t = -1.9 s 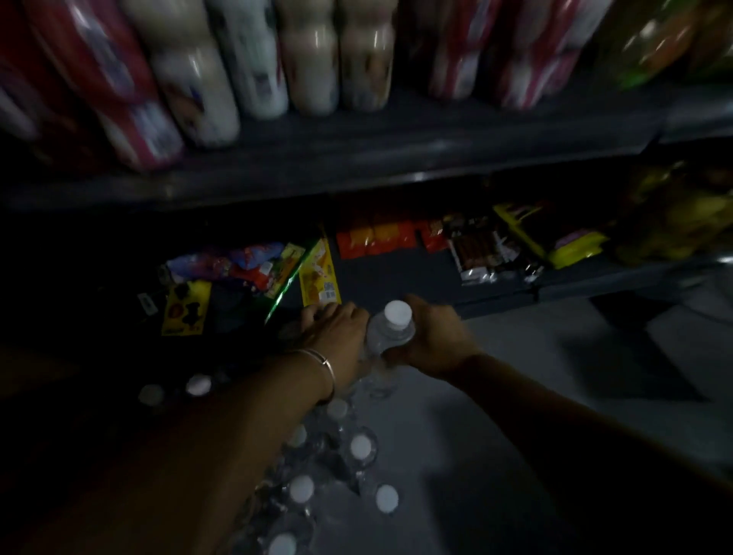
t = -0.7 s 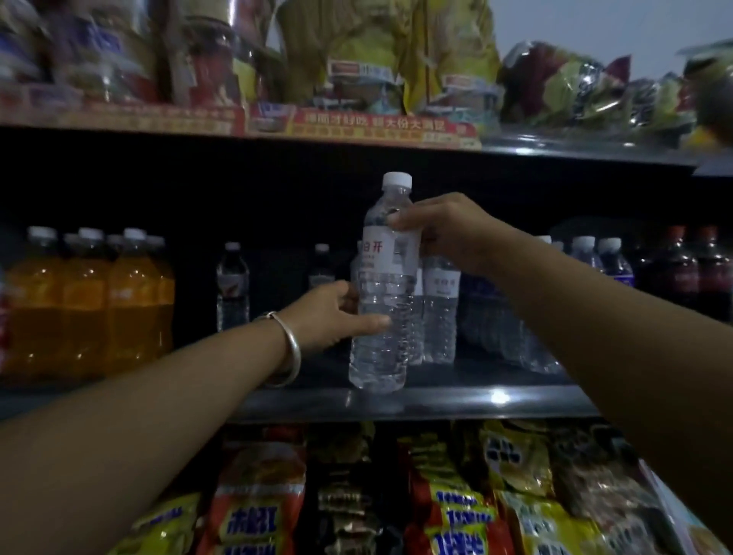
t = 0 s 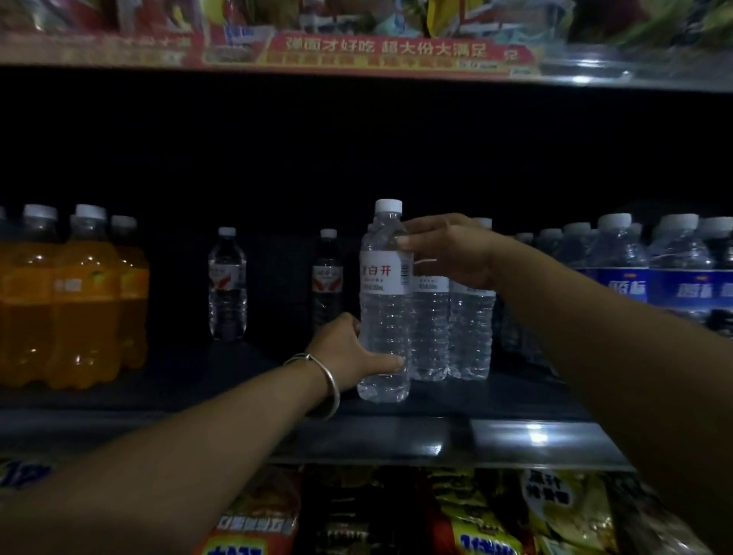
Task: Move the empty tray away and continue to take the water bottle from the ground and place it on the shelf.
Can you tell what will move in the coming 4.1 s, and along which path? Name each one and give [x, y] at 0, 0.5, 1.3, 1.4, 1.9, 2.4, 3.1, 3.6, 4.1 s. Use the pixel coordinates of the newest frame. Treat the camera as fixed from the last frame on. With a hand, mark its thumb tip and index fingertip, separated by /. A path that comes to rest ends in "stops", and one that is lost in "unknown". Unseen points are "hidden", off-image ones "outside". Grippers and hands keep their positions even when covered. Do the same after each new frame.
left hand: [406, 364]/[375, 337] [418, 357]/[374, 336] outside outside outside outside outside outside [603, 403]/[570, 356]
right hand: [398, 249]/[394, 236] [398, 278]/[408, 249] outside outside outside unknown

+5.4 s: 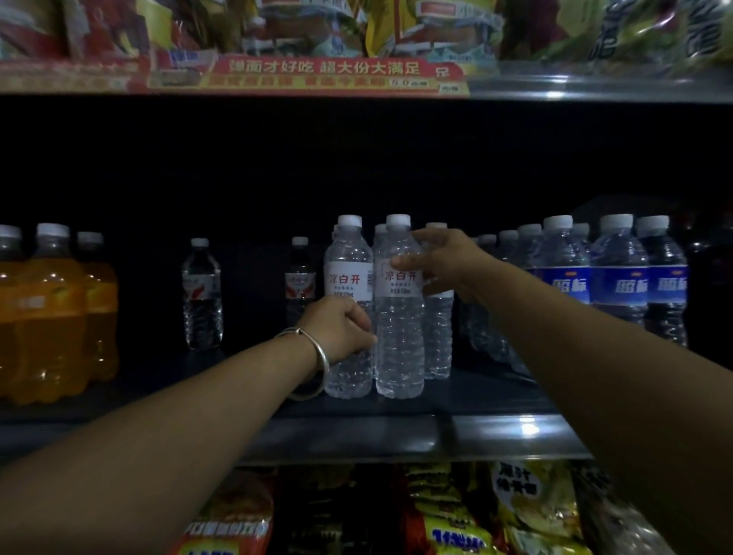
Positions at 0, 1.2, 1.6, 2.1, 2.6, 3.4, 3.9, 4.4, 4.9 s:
clear water bottle with white label: outside outside outside outside outside outside [472, 296] [468, 297] [452, 309]
left hand: [376, 344]/[373, 333] outside outside outside outside outside/[538, 544] [509, 315]/[470, 279] [434, 329]/[433, 309] [420, 325]/[433, 310]
right hand: [391, 264]/[400, 243] outside outside unknown

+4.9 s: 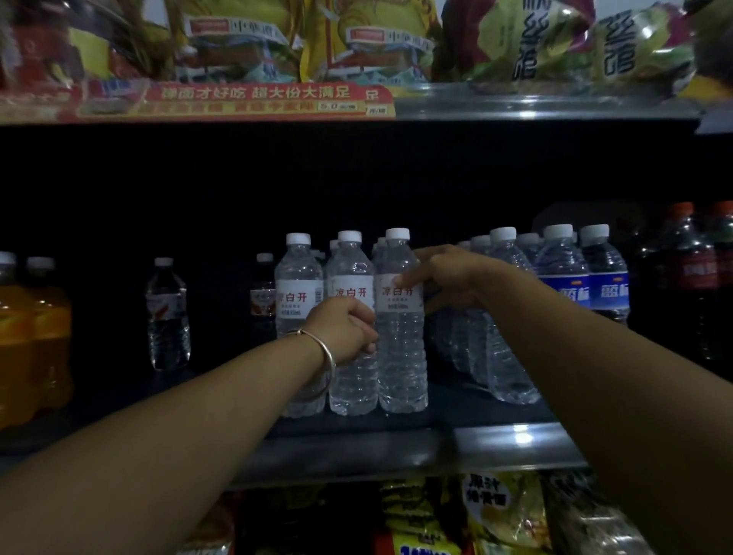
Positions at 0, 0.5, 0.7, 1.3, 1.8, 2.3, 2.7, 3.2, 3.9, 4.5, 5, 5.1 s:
clear water bottle with red-patterned label: hidden hidden hidden hidden hidden hidden hidden hidden hidden [131, 344] [145, 316] [151, 320]
left hand: [367, 340]/[379, 324] [366, 339]/[377, 327] [364, 342]/[379, 331] [369, 388]/[382, 359] outside outside outside outside outside [10, 382]/[52, 344] [137, 360]/[130, 351] [147, 363]/[143, 358]
right hand: [393, 284]/[392, 276] [397, 283]/[398, 265] [396, 286]/[395, 268] [414, 340]/[421, 300] outside outside unknown

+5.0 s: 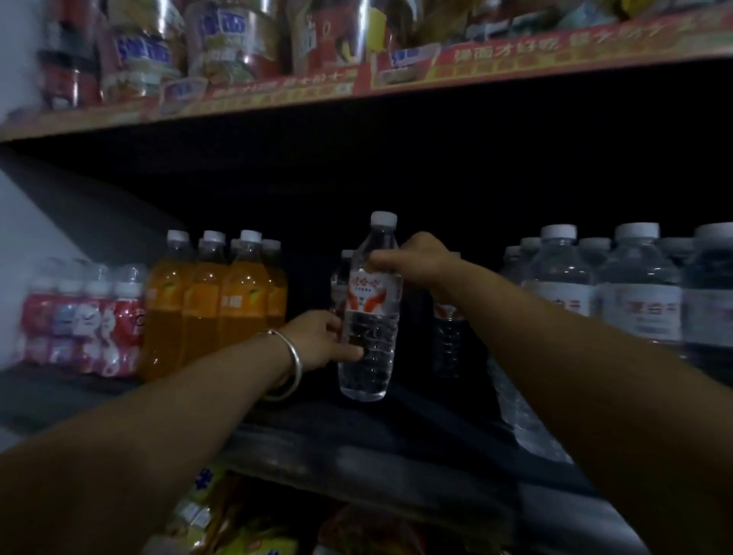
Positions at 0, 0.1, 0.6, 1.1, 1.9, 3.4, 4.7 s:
left hand: [365, 352]/[359, 341] [364, 355]/[358, 350] [369, 352]/[367, 342] [354, 342]/[353, 338] [355, 344]/[349, 341] [432, 433]/[429, 382] unknown
right hand: [367, 264]/[381, 272] [367, 273]/[377, 278] [361, 317]/[367, 315] [369, 317]/[372, 307] [362, 307]/[365, 305] [469, 441]/[471, 393] unknown

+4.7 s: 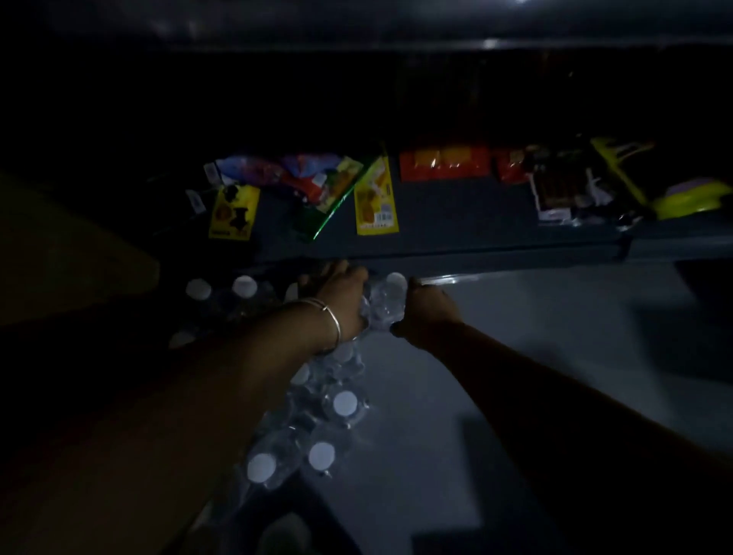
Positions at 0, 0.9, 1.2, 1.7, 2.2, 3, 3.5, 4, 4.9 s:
clear water bottle with red-patterned label: [387, 300] [403, 224] hidden hidden hidden hidden hidden hidden hidden
left hand: [367, 317]/[364, 272] [397, 255]/[397, 213] unknown
right hand: [390, 325]/[407, 287] [388, 250]/[400, 213] unknown

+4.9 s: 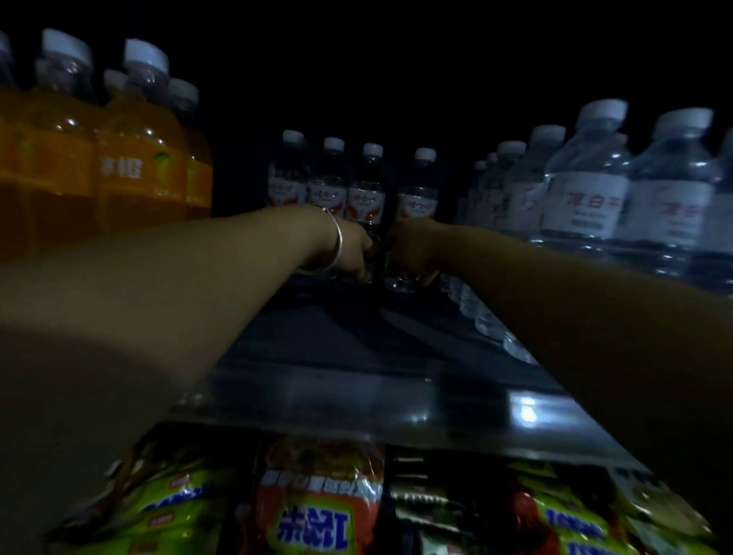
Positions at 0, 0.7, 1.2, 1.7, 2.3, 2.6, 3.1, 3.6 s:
clear water bottle with red-patterned label: hidden hidden outside outside outside outside hidden [487, 247]
left hand: [364, 280]/[367, 271] outside/[558, 492] outside outside outside outside outside [445, 378]/[474, 290]
right hand: [390, 265]/[390, 256] outside/[604, 521] outside outside outside outside outside [543, 46]/[531, 134]

